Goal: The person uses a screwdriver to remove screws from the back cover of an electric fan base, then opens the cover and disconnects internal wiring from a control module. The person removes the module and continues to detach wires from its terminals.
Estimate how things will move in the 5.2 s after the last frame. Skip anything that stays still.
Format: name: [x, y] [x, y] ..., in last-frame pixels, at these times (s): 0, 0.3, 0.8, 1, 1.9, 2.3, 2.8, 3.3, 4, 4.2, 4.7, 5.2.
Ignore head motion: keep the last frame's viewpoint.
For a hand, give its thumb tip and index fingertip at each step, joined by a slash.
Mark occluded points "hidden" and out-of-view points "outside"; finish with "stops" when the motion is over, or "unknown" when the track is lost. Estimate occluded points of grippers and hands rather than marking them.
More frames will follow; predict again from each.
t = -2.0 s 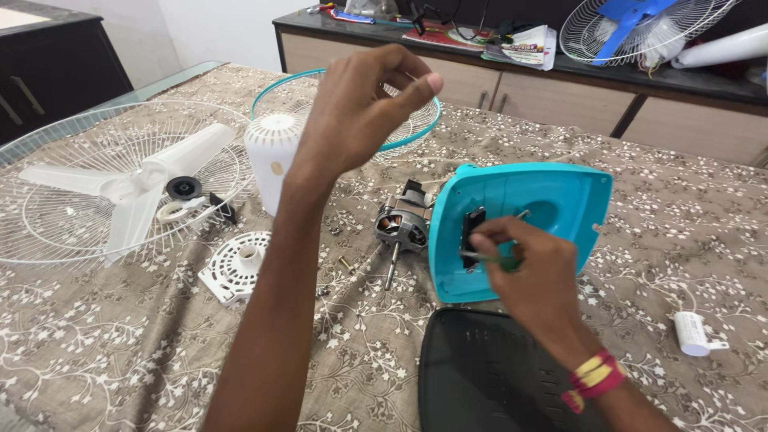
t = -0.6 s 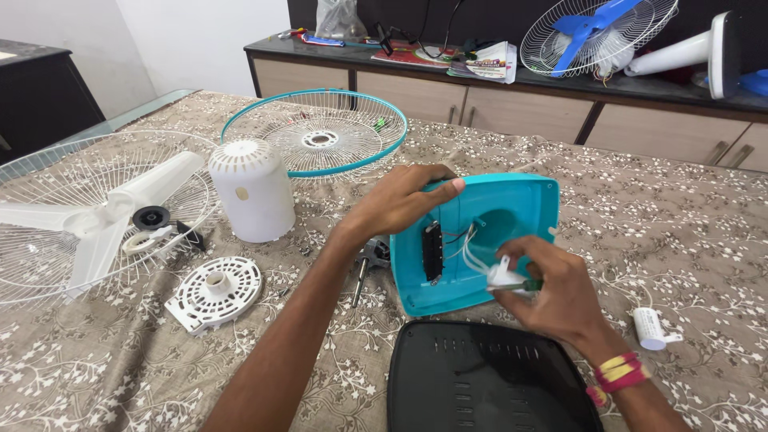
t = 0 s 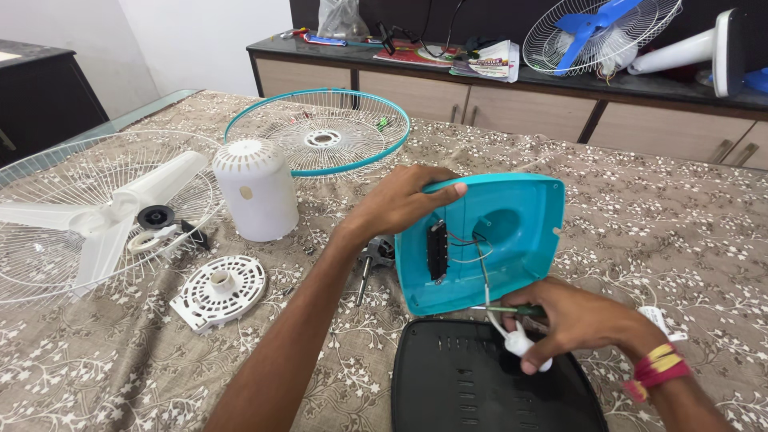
green-handled screwdriver: [512, 311] [553, 275] [544, 281] [538, 280] [539, 246] [498, 248] [499, 249] [498, 251] [532, 262] [523, 269] [526, 269] [524, 297]
white cylindrical capacitor with wires: [526, 349] [537, 312] [542, 318] [534, 318] [534, 318] [534, 318] [534, 318] [534, 318] [534, 318] [534, 318] hidden hidden
left hand: [462, 190]/[450, 181] [464, 191]/[451, 183] [466, 184]/[451, 184] [444, 172]/[439, 188] [422, 229]/[419, 218] [439, 243]/[428, 222] [454, 246]/[436, 222] [455, 246]/[435, 223] [453, 248]/[433, 219] [456, 249]/[433, 219] [482, 301]/[484, 282] [478, 311]/[507, 272]
right hand: [532, 375]/[524, 334] [529, 326]/[515, 277] [523, 305]/[532, 274] [517, 281]/[530, 275] [513, 254]/[524, 265] [490, 258]/[492, 236] [492, 254]/[488, 234] [490, 258]/[489, 237] [520, 273]/[529, 266] [497, 299]/[518, 285] [488, 283]/[510, 282] [500, 299]/[504, 289]

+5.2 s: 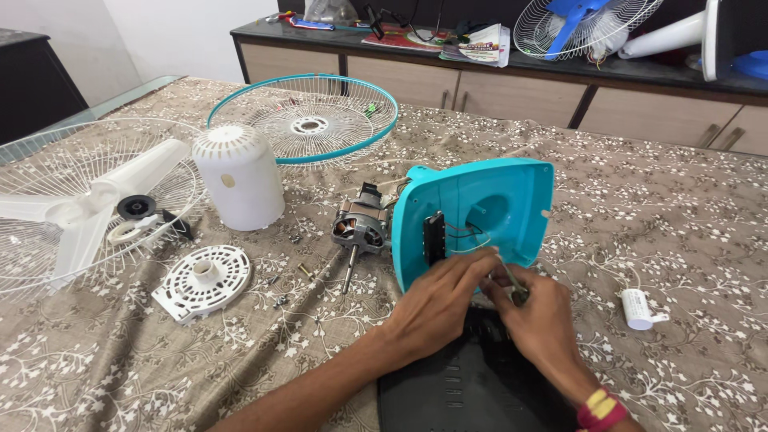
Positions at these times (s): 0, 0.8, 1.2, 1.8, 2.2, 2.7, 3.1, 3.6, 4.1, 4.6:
teal plastic fan base: [472, 222] [472, 222] [471, 237] [447, 233] [442, 233] [442, 233] [442, 233] [442, 233] [446, 234] [464, 233]
green-handled screwdriver: [511, 281] [524, 316] [532, 336] [510, 330] [499, 321] [537, 318] [518, 320] [597, 282] [542, 260] [458, 251]
white cylindrical capacitor with wires: hidden hidden [520, 306] [522, 295] [534, 290] [518, 293] hidden hidden hidden [591, 307]
left hand: [465, 295]/[494, 255] [479, 299]/[489, 290] [468, 304]/[487, 291] [475, 281]/[479, 267] [473, 294]/[485, 276] [472, 291]/[469, 285] [479, 292]/[478, 285] [499, 316]/[495, 288] [389, 205]/[345, 170] [426, 232]/[400, 187]
right hand: [488, 283]/[491, 272] [509, 308]/[513, 312] [521, 334]/[529, 340] [476, 319]/[488, 289] [496, 318]/[492, 298] [515, 304]/[513, 310] [511, 306]/[500, 298] [583, 279]/[604, 248] [538, 276]/[545, 256] [459, 252]/[458, 242]

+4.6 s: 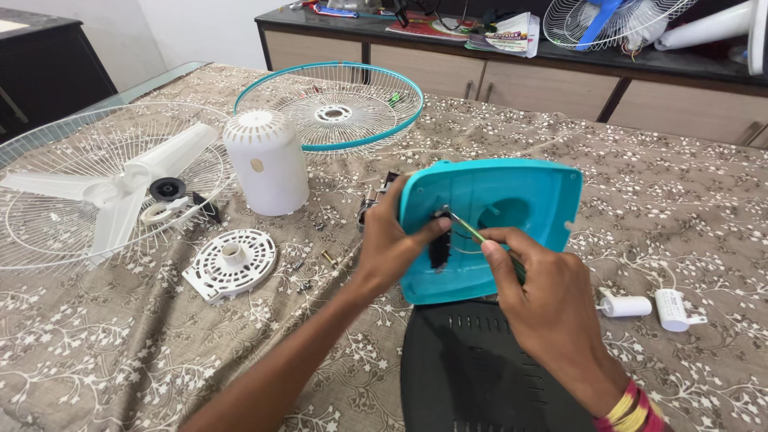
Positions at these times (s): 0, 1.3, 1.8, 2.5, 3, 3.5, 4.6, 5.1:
green-handled screwdriver: [486, 244] [505, 236] [500, 233] [503, 238] [507, 239] [499, 238] [497, 235] [535, 224]
left hand: [452, 224]/[427, 178] [464, 229]/[437, 199] [467, 231]/[440, 200] stops
right hand: [488, 245]/[486, 235] [512, 266]/[483, 226] [504, 240]/[509, 233] [504, 242]/[516, 235] [490, 256]/[517, 222] [502, 254]/[506, 237] [514, 253]/[508, 239] [531, 232]/[532, 234]

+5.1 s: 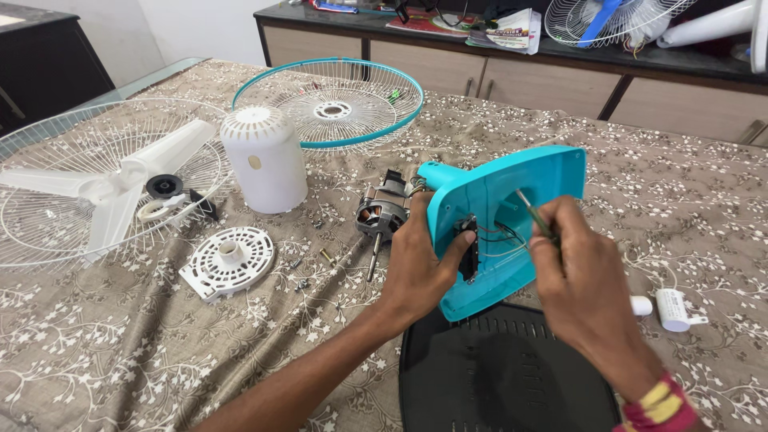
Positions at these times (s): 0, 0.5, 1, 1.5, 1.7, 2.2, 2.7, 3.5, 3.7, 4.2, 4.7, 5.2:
teal plastic fan base: [504, 226] [510, 213] [511, 210] [510, 215] [516, 223] stops
green-handled screwdriver: [540, 222] [495, 226] [496, 239] [533, 231] [559, 213] [558, 211] [541, 300] [526, 301] [514, 298] [514, 303] [523, 308] [517, 300]
left hand: [471, 232]/[444, 202] [473, 244]/[449, 202] [472, 247]/[450, 202] [482, 253]/[443, 187] [471, 223]/[447, 185] [475, 232]/[485, 230] [323, 291]/[332, 293] [471, 279]/[416, 213] [490, 276]/[449, 226] [481, 267]/[465, 246] stops
right hand: [536, 230]/[537, 232] [484, 224]/[491, 217] [485, 238]/[491, 221] [495, 227]/[499, 216] [495, 224]/[499, 216] [494, 235]/[497, 221] [517, 305]/[533, 291] [519, 298]/[522, 301] [515, 294]/[509, 305] [512, 304]/[514, 303] [512, 306]/[514, 290] [530, 318]/[511, 284]

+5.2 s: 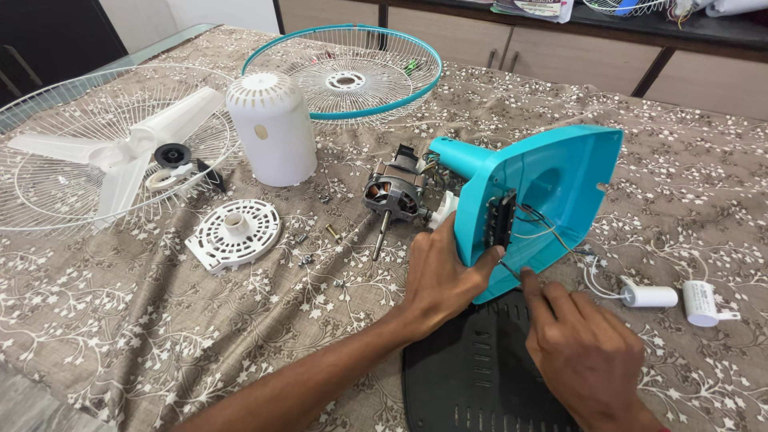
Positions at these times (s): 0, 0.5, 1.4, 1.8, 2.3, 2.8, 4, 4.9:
green-handled screwdriver: [530, 286] [536, 290] [547, 288] [537, 283] [534, 285] [528, 283] [529, 280] [536, 283]
right hand: [543, 306]/[525, 269] [537, 295]/[539, 287] [555, 305]/[517, 260] [545, 291]/[540, 284] [538, 295]/[533, 276] [530, 301]/[523, 265] [545, 299]/[524, 267] [538, 287]/[528, 280]

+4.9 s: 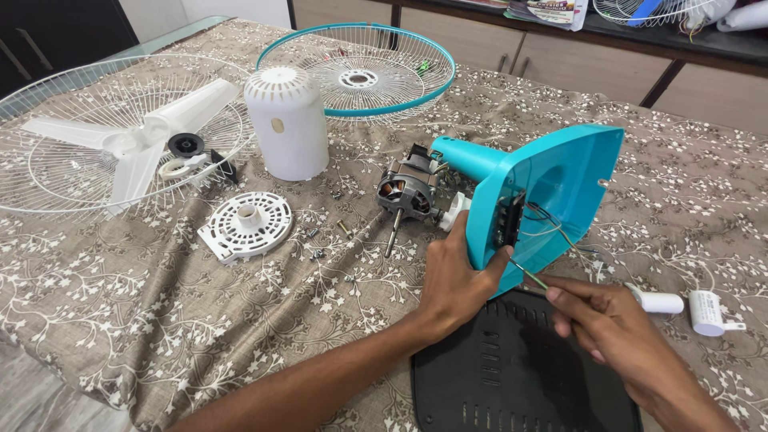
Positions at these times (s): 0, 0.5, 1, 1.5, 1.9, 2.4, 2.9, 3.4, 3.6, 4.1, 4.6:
right hand: [549, 292]/[538, 284] [548, 290]/[537, 283] [564, 314]/[518, 261] [558, 291]/[534, 290] [554, 294]/[538, 285] [569, 312]/[526, 258] [554, 298]/[545, 288] [545, 296]/[529, 261] [571, 322]/[521, 262] [567, 287]/[552, 287] [555, 287]/[534, 286]

